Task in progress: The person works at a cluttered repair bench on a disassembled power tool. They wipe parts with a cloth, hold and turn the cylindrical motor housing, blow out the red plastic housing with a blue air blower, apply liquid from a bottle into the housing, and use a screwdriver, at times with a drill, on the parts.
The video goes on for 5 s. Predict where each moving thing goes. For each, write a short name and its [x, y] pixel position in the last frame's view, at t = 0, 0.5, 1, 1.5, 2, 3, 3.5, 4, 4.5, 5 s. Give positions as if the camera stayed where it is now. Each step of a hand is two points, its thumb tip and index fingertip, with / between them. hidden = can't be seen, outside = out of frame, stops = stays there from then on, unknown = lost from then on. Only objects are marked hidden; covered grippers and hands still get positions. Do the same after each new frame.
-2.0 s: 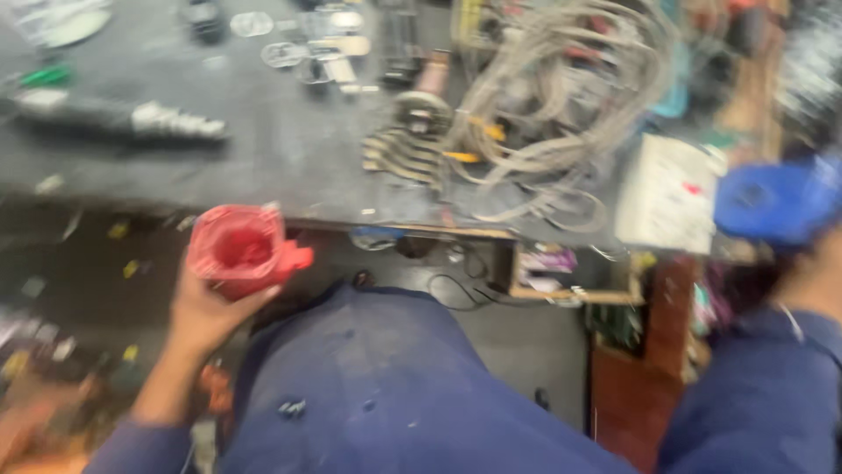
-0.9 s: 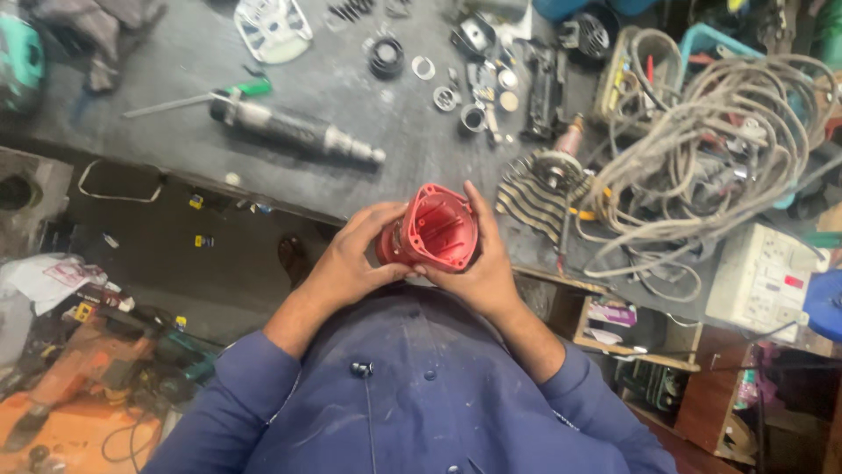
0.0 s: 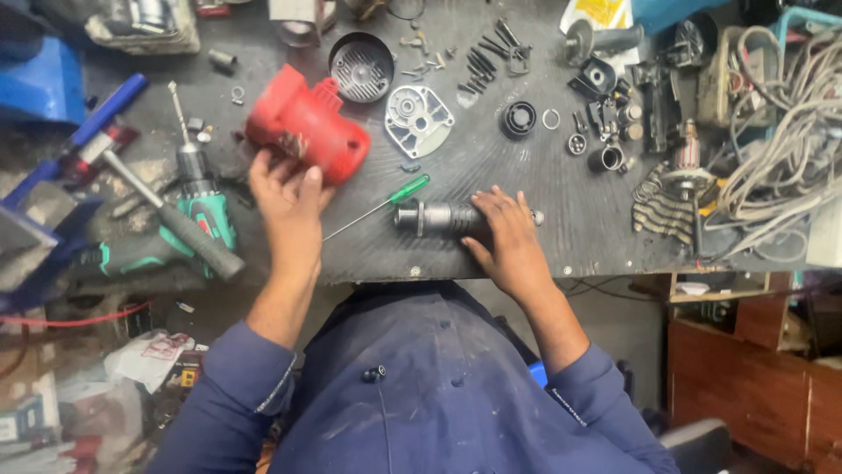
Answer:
cylindrical metal tool barrel: [463, 217] [459, 238] [538, 269] [573, 266] [572, 265] [565, 259] [567, 261] [603, 298] [599, 308] [595, 298]
left hand: [315, 173]/[269, 146] [413, 261]/[392, 230] [550, 310]/[543, 296] [585, 296]/[583, 288] [583, 294]/[577, 282] [572, 282]/[575, 289] [577, 285]/[573, 283] [610, 324]/[621, 310] [593, 323]/[612, 342] [589, 311]/[605, 330]
right hand: [467, 242]/[476, 197] [469, 257]/[469, 215] [513, 286]/[530, 240] [540, 290]/[551, 249] [540, 284]/[552, 247] [537, 289]/[551, 241] [536, 290]/[549, 243] [558, 303]/[564, 274] [562, 304]/[568, 283] [553, 302]/[564, 276]

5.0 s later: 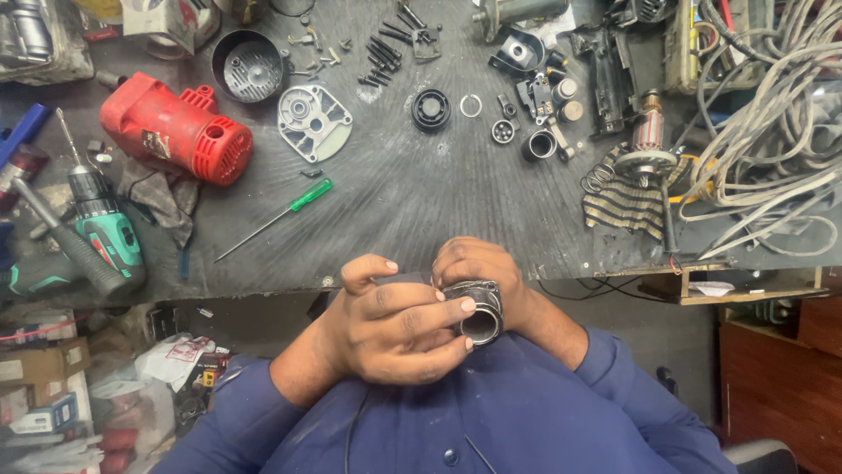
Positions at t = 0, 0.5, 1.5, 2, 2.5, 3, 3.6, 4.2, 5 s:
cylindrical metal tool barrel: [475, 309] [477, 310] [562, 243] [554, 242] [482, 438] [439, 438] [441, 426] [453, 435] [467, 426]
green-handled screwdriver: [282, 215] [282, 215] [247, 263] [358, 287] [365, 268] [374, 269] [378, 271] [377, 268] [360, 259]
left hand: [452, 327]/[461, 350] [450, 325]/[444, 326] [155, 264]/[143, 240] [300, 303]/[290, 285] [360, 240]/[364, 253] [380, 234]/[380, 258] [386, 236]/[384, 261] [384, 236]/[382, 259] [350, 225]/[357, 241]
right hand: [435, 314]/[445, 284] [434, 307]/[446, 283] [610, 222]/[601, 204] [604, 215]/[592, 206] [415, 437]/[438, 420] [378, 432]/[394, 417] [379, 422]/[397, 406] [385, 422]/[403, 409] [396, 417]/[419, 405]

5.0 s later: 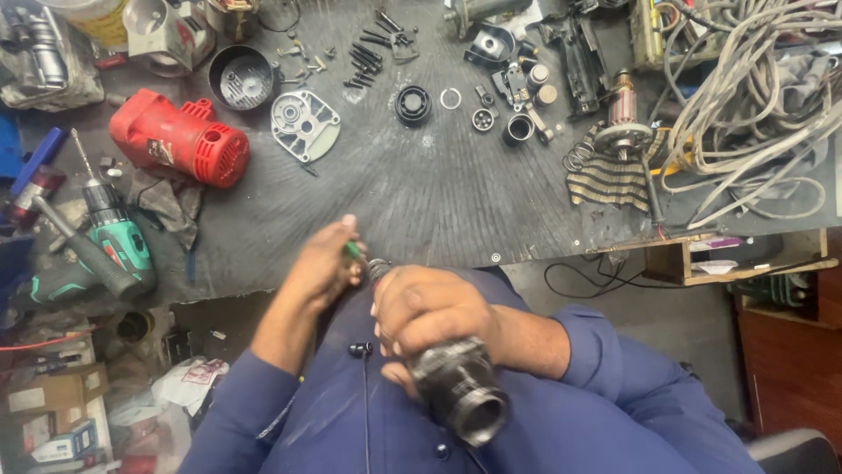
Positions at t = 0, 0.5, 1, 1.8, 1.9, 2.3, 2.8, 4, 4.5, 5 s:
cylindrical metal tool barrel: [449, 370] [440, 316] [445, 288] [446, 290] [446, 290] [446, 289] [450, 278] [512, 299] [487, 361] [450, 368]
green-handled screwdriver: [357, 253] [194, 400] [422, 407] [458, 407] [457, 405] [455, 398] [440, 372] [329, 246] [325, 247] [350, 235]
left hand: [345, 221]/[353, 236] [110, 436]/[22, 392] outside [450, 417]/[506, 433] [457, 419]/[505, 428] [445, 412]/[484, 425] [459, 412]/[474, 406] [294, 237]/[282, 227] [294, 233]/[285, 220] [334, 219]/[341, 211]
right hand: [382, 368]/[400, 349] [384, 309]/[404, 291] [394, 281]/[410, 265] [389, 284]/[409, 269] [389, 284]/[409, 269] [389, 286]/[409, 271] [412, 294]/[411, 270] [455, 314]/[489, 279] [411, 364]/[438, 340] [381, 358]/[399, 339]

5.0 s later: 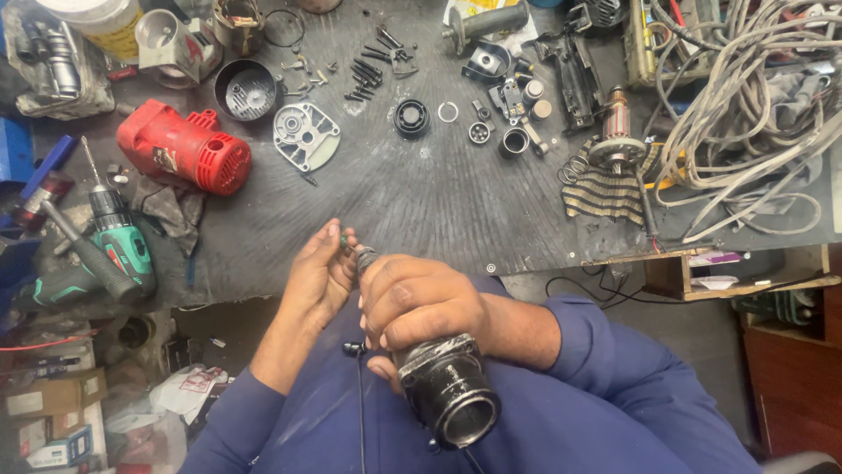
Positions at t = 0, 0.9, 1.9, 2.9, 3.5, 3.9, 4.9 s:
cylindrical metal tool barrel: [437, 373] [454, 373] [430, 304] [332, 303] [350, 296] [357, 315] [366, 315]
left hand: [332, 227]/[340, 220] [303, 217]/[306, 200] outside [235, 424]/[275, 397] [265, 394]/[305, 373] [285, 424]/[291, 422] [313, 419]/[339, 422]
right hand: [369, 361]/[385, 342] [382, 371]/[400, 350] [385, 285]/[401, 278] [336, 337]/[318, 295] [321, 307]/[327, 298] [311, 329]/[323, 306] [333, 339]/[335, 312]

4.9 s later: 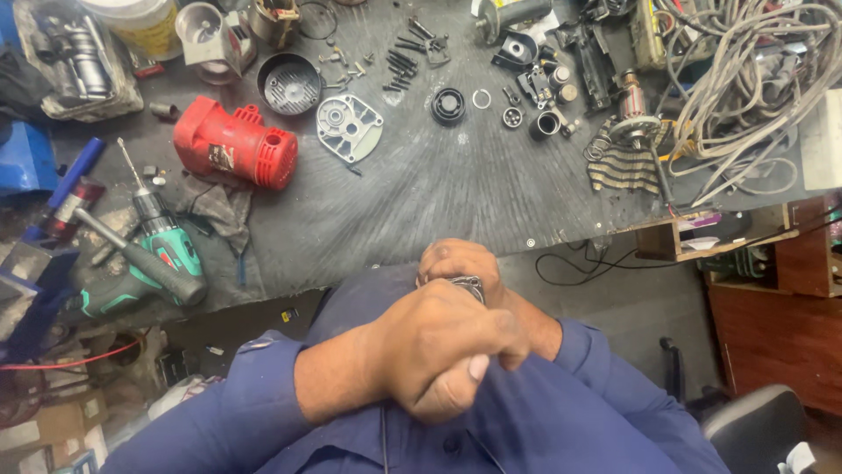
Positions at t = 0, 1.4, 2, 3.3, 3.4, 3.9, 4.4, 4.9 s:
cylindrical metal tool barrel: [463, 286] [465, 276] [523, 202] [524, 204] [513, 207] [528, 182] [619, 172] [526, 207]
green-handled screwdriver: hidden [365, 237] [393, 282] [373, 262] [364, 260] [377, 235] [396, 222] [390, 230]
left hand: [481, 367]/[508, 366] [368, 234]/[356, 230] [383, 307]/[384, 279] [369, 281]/[365, 261] [361, 284]/[353, 263] [363, 281]/[372, 258] [394, 254]/[401, 226] [379, 261]/[373, 236]
right hand: [434, 310]/[434, 286] [426, 268]/[441, 258] [536, 185]/[536, 172] [471, 217]/[486, 195] [468, 220]/[481, 199] [510, 188]/[521, 166] [654, 157]/[639, 149] [482, 212]/[498, 195]

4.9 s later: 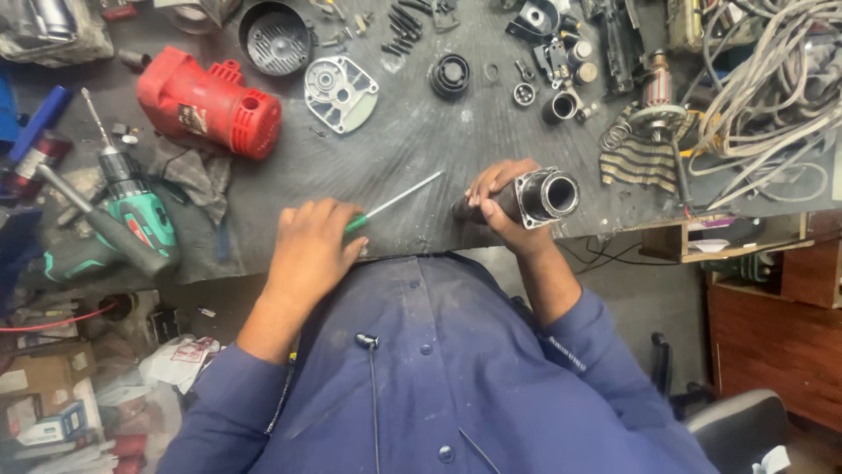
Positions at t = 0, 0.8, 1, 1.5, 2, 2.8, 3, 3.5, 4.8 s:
cylindrical metal tool barrel: [526, 199] [450, 231] [435, 225] [466, 271] [433, 302] [504, 285] [506, 289] [499, 290] [552, 301]
blue air blower: hidden outside outside outside outside [806, 308] [795, 306] [789, 301] [783, 305]
left hand: [364, 243]/[358, 216] [480, 252]/[469, 187] [474, 236]/[450, 200] [480, 251]/[446, 246] [381, 310]/[402, 281] [456, 281]/[477, 273] [458, 284]/[476, 279] [465, 279]/[478, 274] [559, 300]/[555, 286]
right hand: [478, 200]/[497, 183] [459, 255]/[487, 209] [609, 206]/[669, 171] outside outside [806, 282]/[779, 285] [792, 284]/[772, 285] [779, 281]/[763, 280] [775, 285]/[759, 285]

